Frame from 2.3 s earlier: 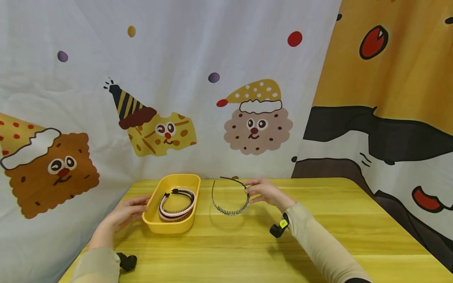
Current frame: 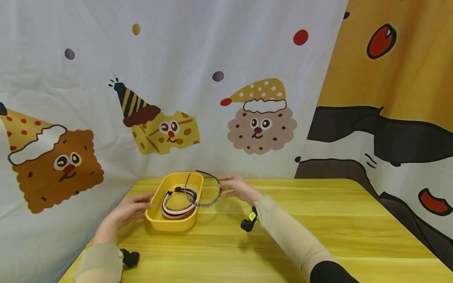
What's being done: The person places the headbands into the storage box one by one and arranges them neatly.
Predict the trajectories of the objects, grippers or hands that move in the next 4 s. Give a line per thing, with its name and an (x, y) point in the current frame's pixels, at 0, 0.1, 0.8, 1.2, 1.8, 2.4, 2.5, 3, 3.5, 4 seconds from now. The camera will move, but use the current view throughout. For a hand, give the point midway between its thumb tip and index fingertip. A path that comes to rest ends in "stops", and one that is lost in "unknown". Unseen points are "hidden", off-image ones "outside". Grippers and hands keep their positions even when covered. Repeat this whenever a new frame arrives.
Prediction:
black toothed headband: (203, 189) (202, 189) (193, 186) (189, 185) (185, 185) (181, 187) (181, 188) (180, 190) (180, 195) (179, 199)
right hand: (218, 183) (218, 182) (209, 179) (205, 178) (201, 178) (197, 180) (197, 181) (195, 184) stops

